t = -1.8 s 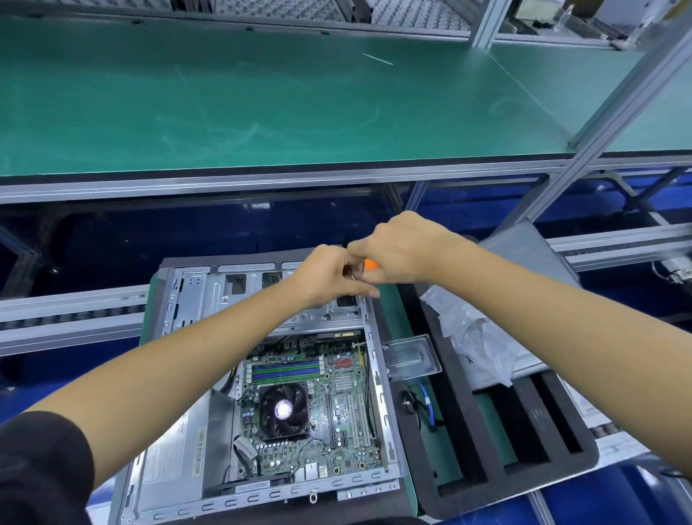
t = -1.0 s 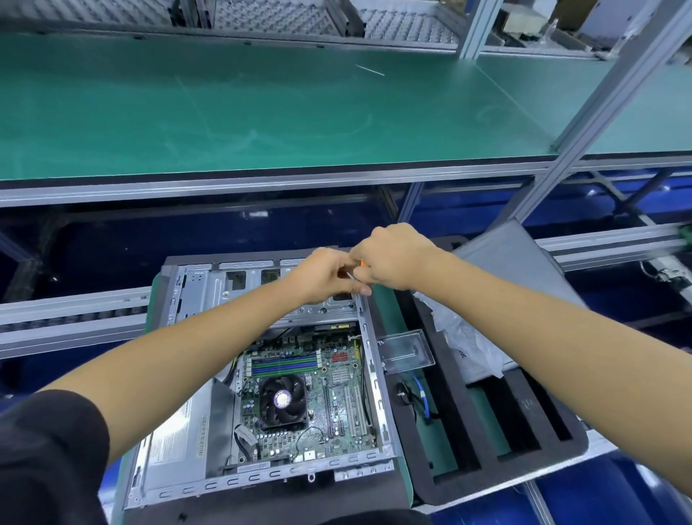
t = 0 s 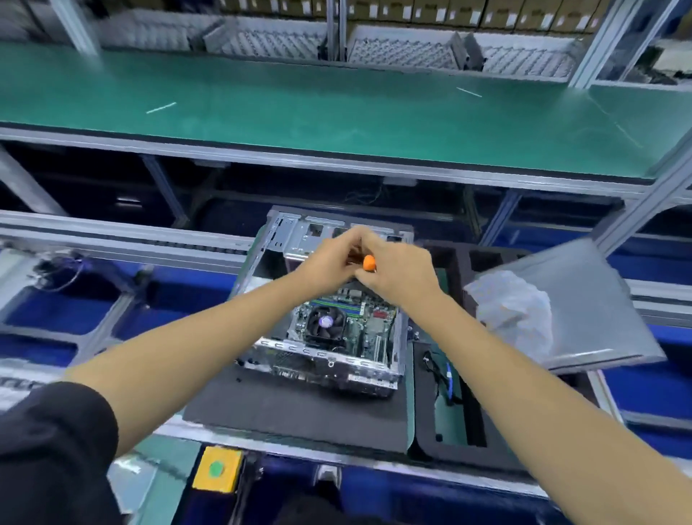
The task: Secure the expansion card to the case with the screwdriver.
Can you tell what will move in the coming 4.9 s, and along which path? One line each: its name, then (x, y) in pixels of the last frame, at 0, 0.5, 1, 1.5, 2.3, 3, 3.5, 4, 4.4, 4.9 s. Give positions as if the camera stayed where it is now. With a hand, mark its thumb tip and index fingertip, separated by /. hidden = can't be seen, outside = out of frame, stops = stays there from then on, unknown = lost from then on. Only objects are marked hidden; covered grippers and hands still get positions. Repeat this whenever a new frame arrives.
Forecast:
orange-handled screwdriver: (369, 263) (342, 345) (340, 346) (343, 344) (494, 267) (489, 266) (475, 255) (318, 268) (266, 246) (277, 234)
left hand: (360, 270)/(374, 253) (229, 390)/(215, 384) (232, 385)/(239, 377) (233, 375)/(234, 372) (434, 314)/(436, 308) (416, 311)/(420, 317) (443, 290)/(446, 296) (314, 247)/(315, 252) (265, 251)/(265, 248) (276, 236)/(274, 236)
right hand: (358, 266)/(359, 238) (335, 345)/(330, 337) (332, 347)/(331, 339) (332, 349)/(329, 342) (491, 267)/(488, 267) (487, 267)/(485, 264) (479, 255)/(471, 253) (316, 287)/(326, 267) (289, 282)/(288, 302) (300, 299)/(296, 306)

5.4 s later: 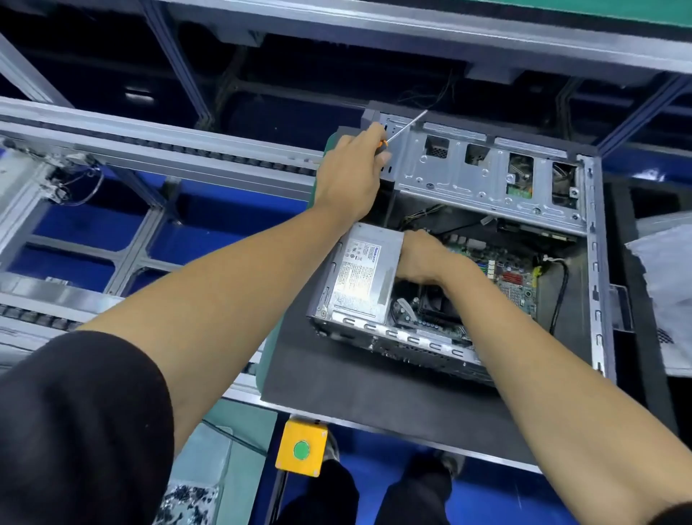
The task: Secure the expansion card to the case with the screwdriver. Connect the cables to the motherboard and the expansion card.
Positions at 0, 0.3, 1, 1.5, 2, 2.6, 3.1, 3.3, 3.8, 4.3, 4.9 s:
orange-handled screwdriver: (382, 145) (382, 141) (381, 142) (381, 142) (437, 185) (652, 344) (548, 379) (546, 372) (555, 373) (573, 375) (568, 416)
black power cable with connectors: (583, 366) (583, 366) (583, 366) (583, 366) (583, 366) (583, 366) (583, 366) (583, 366) (586, 372) (594, 361) (637, 342)
left hand: (374, 152)/(379, 149) (370, 152)/(378, 147) (375, 147)/(376, 146) (374, 150)/(377, 147) (440, 200)/(439, 186) outside (671, 297)/(662, 296) (640, 326)/(643, 321) (594, 357)/(604, 346) (614, 331)/(614, 324) (665, 283)/(680, 296)
right hand: (391, 264)/(392, 263) (394, 264)/(389, 261) (371, 241)/(380, 247) (375, 238)/(391, 240) (454, 249)/(470, 233) (666, 315)/(662, 322) (563, 376)/(572, 356) (564, 385)/(565, 356) (552, 407)/(544, 385) (570, 421)/(560, 392) (602, 398)/(601, 386)

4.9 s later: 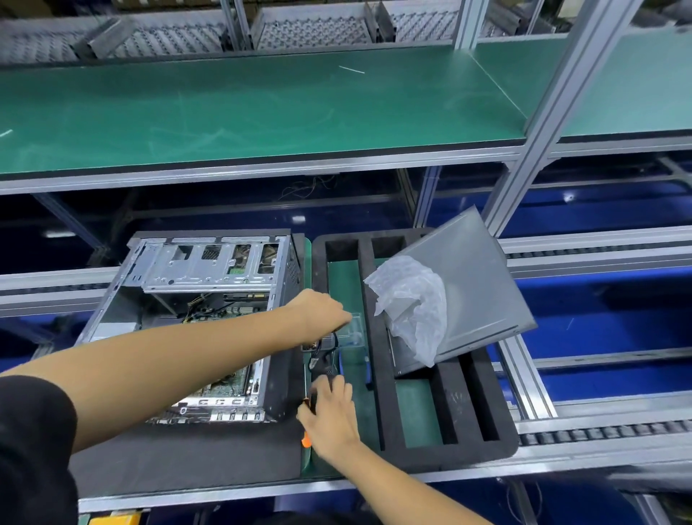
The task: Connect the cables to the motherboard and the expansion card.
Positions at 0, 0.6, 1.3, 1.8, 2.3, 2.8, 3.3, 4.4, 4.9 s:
black power cable with connectors: (325, 355) (301, 299) (204, 304) (230, 318) (242, 309) (211, 302) (225, 345) (236, 363) (216, 350)
left hand: (312, 311)/(331, 317) (244, 231)/(259, 233) (156, 317)/(154, 313) (203, 364)/(200, 355) (228, 344)/(236, 345) (181, 289)/(185, 292) (212, 296)/(211, 304) (247, 303)/(256, 308) (195, 314)/(181, 308)
right hand: (305, 406)/(313, 396) (345, 321)/(350, 323) (239, 298)/(232, 292) (230, 299)/(226, 296) (240, 298)/(232, 294) (225, 295)/(235, 303) (236, 340)/(235, 329) (240, 334)/(238, 335) (246, 320)/(242, 313)

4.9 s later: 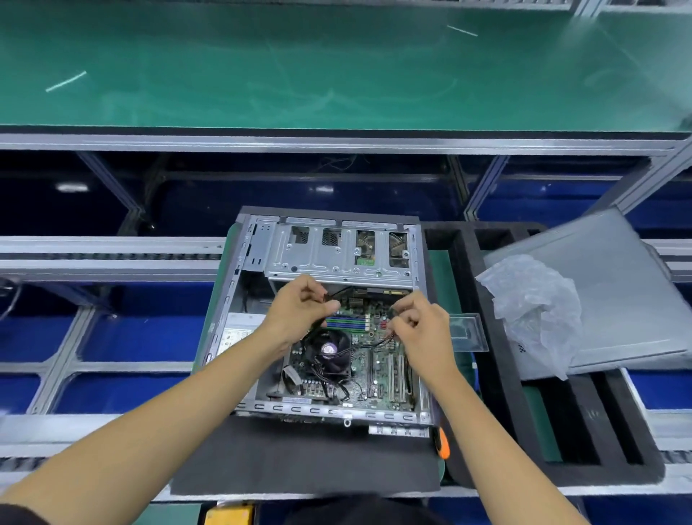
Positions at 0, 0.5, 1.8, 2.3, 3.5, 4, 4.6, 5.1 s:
black power cable with connectors: (348, 349) (372, 328) (343, 329) stops
left hand: (334, 309)/(321, 302) (385, 331)/(370, 324) (400, 306)/(395, 305) (398, 305)/(396, 304) (397, 302)/(399, 304) (394, 301)/(396, 303) stops
right hand: (391, 321)/(392, 314) (395, 317)/(385, 315) (411, 251)/(395, 258) (413, 252)/(398, 259) stops

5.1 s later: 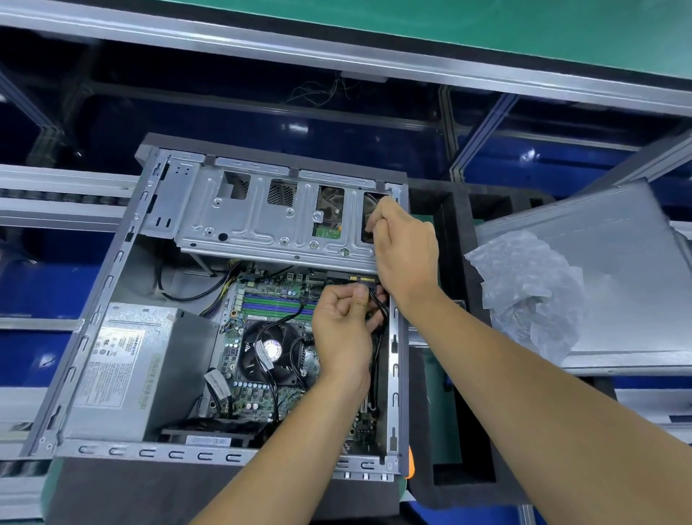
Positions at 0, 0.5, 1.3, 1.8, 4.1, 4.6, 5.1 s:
black power cable with connectors: (285, 322) (281, 323) (308, 339) (279, 303) hidden hidden (313, 330)
left hand: (360, 287)/(364, 290) (360, 288)/(358, 294) (320, 307)/(299, 306) (273, 289)/(268, 297) unknown

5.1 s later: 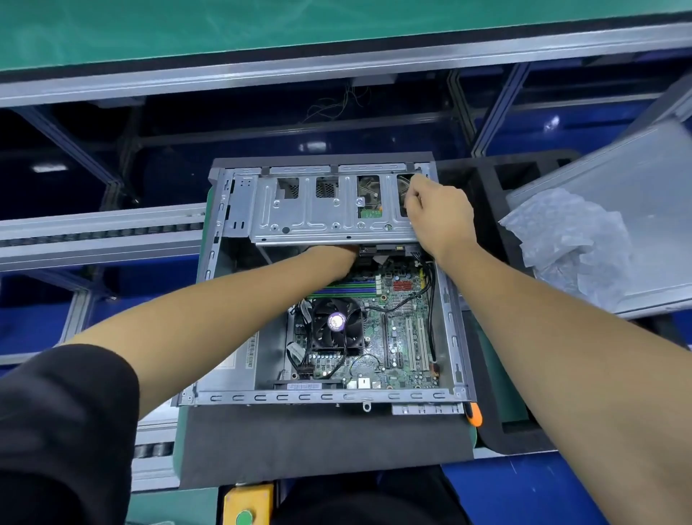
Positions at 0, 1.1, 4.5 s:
left hand: (356, 257)/(342, 265) (338, 254)/(346, 247) (355, 218)/(358, 267)

